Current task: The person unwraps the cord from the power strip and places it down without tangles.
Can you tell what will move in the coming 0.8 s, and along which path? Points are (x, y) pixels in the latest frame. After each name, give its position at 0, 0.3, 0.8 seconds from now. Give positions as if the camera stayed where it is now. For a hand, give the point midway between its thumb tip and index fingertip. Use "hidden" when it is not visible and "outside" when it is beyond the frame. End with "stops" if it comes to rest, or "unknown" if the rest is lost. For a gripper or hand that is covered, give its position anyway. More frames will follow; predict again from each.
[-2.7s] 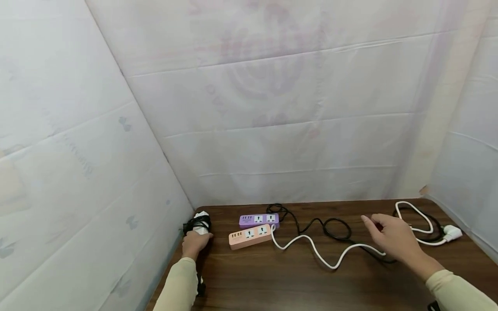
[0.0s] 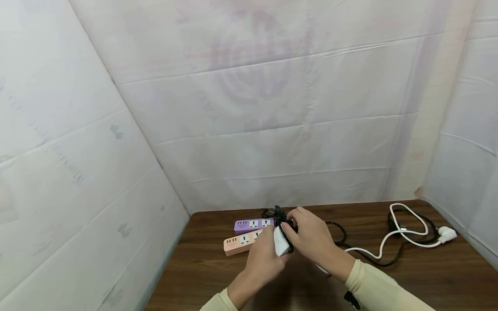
white power strip with black cord: hidden (287, 241) (280, 224)

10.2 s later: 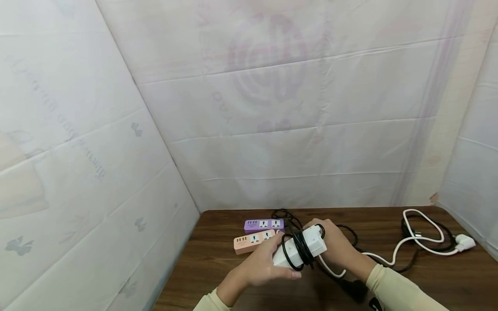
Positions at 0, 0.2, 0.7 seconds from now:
white power strip with black cord: hidden (298, 247) (288, 240)

